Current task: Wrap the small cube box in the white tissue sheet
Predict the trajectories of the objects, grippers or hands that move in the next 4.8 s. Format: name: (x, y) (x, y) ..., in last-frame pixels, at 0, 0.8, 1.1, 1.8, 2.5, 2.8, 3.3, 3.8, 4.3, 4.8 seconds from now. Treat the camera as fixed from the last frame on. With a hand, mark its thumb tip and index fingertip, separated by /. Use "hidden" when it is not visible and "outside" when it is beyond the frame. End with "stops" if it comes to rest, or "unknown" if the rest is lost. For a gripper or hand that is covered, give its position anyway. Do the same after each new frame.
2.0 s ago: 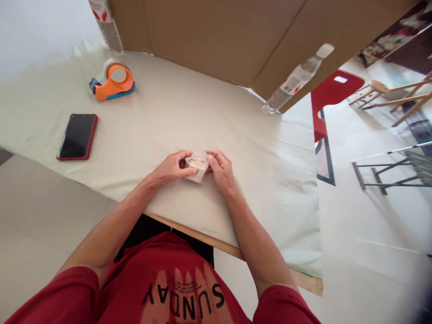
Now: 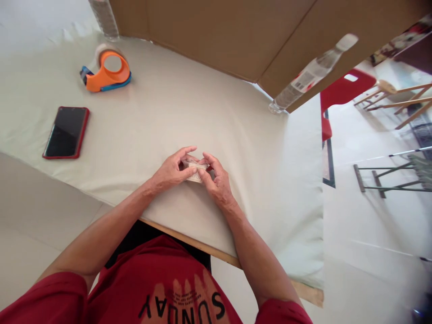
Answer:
white tissue sheet: (195, 169) (196, 169) (195, 169) (196, 168) (195, 164) (196, 160) (196, 160) (200, 155) stops
left hand: (199, 170)/(197, 149) (195, 166)/(197, 163) (194, 160)/(196, 160) (195, 176)/(193, 148) (190, 175)/(199, 143) (195, 173)/(191, 136) (187, 158)/(187, 139) (180, 148)/(178, 133) (178, 152)/(177, 156) (164, 143)/(162, 131)
right hand: (200, 170)/(201, 154) (198, 173)/(194, 162) (194, 171)/(192, 160) (210, 163)/(209, 156) (201, 146)/(202, 155) (207, 122)/(208, 132) (208, 135)/(211, 135) (218, 145)/(213, 151) (215, 144)/(212, 151) (229, 141)/(227, 135)

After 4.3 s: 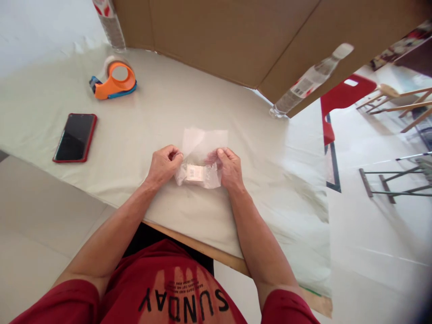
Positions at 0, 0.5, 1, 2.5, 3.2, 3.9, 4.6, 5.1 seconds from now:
small cream cube box: (194, 175) (194, 175) (194, 175) (194, 175) (256, 158) (193, 172) (196, 178) (197, 175)
left hand: (181, 156)/(180, 160) (168, 147)/(166, 136) (172, 143)/(182, 147) (195, 181)/(194, 153) (194, 187)/(195, 152) (192, 187)/(194, 152) (189, 170)/(196, 158) (194, 165)/(188, 167)
right hand: (217, 148)/(214, 155) (231, 146)/(229, 140) (197, 197)/(194, 203) (198, 192)/(201, 165) (245, 159)/(255, 147) (199, 178)/(198, 157) (208, 172)/(207, 175) (205, 166)/(206, 170)

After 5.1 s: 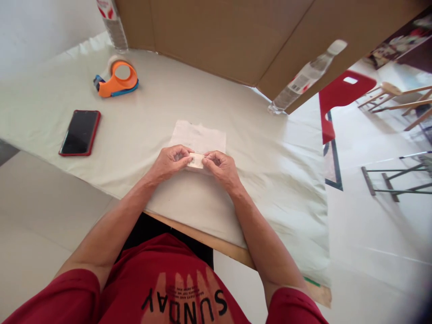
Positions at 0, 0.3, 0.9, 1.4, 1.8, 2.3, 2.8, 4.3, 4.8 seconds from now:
white tissue sheet: (198, 148) (198, 150) (197, 150) (199, 152) (199, 150) (202, 151) (210, 151) (206, 151) (203, 151)
left hand: (193, 158)/(188, 160) (193, 158)/(187, 161) (178, 158)/(172, 143) (181, 157)/(168, 161) (181, 159)/(173, 160) (187, 156)/(183, 155) (187, 163)/(195, 163) (193, 168)/(200, 158) (197, 162)/(193, 163)
right hand: (204, 159)/(206, 163) (204, 159)/(205, 162) (193, 167)/(188, 161) (189, 167)/(186, 161) (190, 167)/(186, 161) (190, 166)/(186, 163) (196, 170)/(190, 169) (202, 157)/(216, 140) (198, 170)/(199, 138)

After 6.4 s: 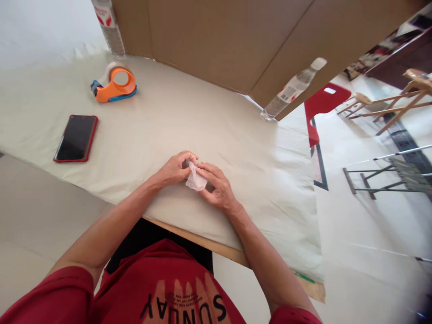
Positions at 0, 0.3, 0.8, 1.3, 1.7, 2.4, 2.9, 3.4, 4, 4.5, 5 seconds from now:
white tissue sheet: (196, 176) (197, 173) (199, 166) (199, 167) (199, 167) stops
left hand: (196, 170)/(195, 167) (186, 175)/(197, 164) (197, 171)/(201, 155) (196, 172)/(196, 151) (196, 172)/(195, 150) (200, 174)/(203, 160) (199, 169)/(200, 165) (197, 167)/(198, 156) (196, 168)/(198, 150) (197, 167)/(201, 156) (197, 165)/(199, 163)
right hand: (196, 186)/(192, 171) (200, 176)/(194, 167) (206, 160)/(200, 165) (214, 160)/(212, 159) (210, 163)/(205, 163) (208, 162)/(213, 150) (196, 170)/(205, 169) (199, 165)/(201, 167) (202, 157)/(201, 161) (202, 160)/(199, 164) (199, 174)/(195, 166)

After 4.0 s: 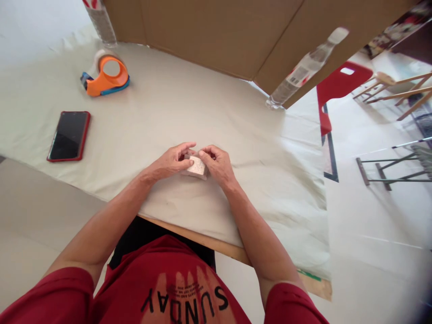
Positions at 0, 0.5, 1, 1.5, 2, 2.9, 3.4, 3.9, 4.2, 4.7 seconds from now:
white tissue sheet: (196, 166) (197, 166) (196, 166) (196, 167) (196, 167) (197, 166) (196, 166) (197, 164) (196, 162) (197, 156)
left hand: (194, 164)/(197, 145) (195, 163)/(200, 151) (195, 161)/(197, 158) (196, 160)/(196, 157) (194, 161)/(195, 158) (180, 150)/(183, 142) (189, 167)/(193, 143) (191, 173)/(198, 146) (190, 171)/(200, 142) (192, 165)/(191, 131)
right hand: (200, 152)/(200, 157) (201, 155)/(198, 159) (198, 170)/(194, 162) (197, 169)/(193, 162) (202, 167)/(198, 163) (213, 161)/(213, 153) (206, 163)/(206, 153) (199, 157)/(197, 160) (203, 150)/(200, 153) (207, 120)/(205, 126)

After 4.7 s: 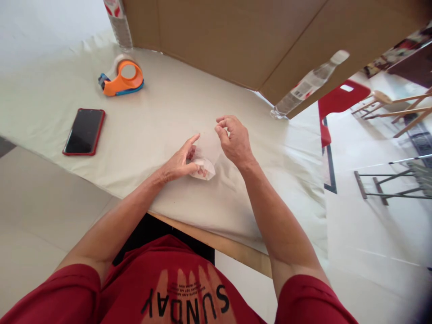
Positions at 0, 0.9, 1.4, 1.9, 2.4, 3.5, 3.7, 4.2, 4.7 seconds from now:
small cream cube box: (203, 169) (201, 174) (201, 174) (201, 165) (202, 164) (222, 159) (246, 164) stops
white tissue sheet: (205, 158) (204, 160) (205, 159) (204, 149) (205, 149) (199, 159) (199, 160) (198, 158) (201, 162)
left hand: (201, 166)/(201, 135) (196, 156)/(202, 147) (197, 158)/(193, 154) (178, 144)/(177, 144) (189, 151)/(194, 143) (199, 181)/(200, 146) (200, 182)/(202, 148) (200, 181)/(202, 149) (198, 169)/(200, 151)
right hand: (217, 125)/(214, 130) (208, 153)/(214, 153) (215, 147)/(217, 154) (228, 147)/(229, 147) (215, 146)/(213, 141) (217, 166)/(222, 155) (240, 168)/(248, 161) (208, 167)/(200, 160) (213, 195)/(207, 178)

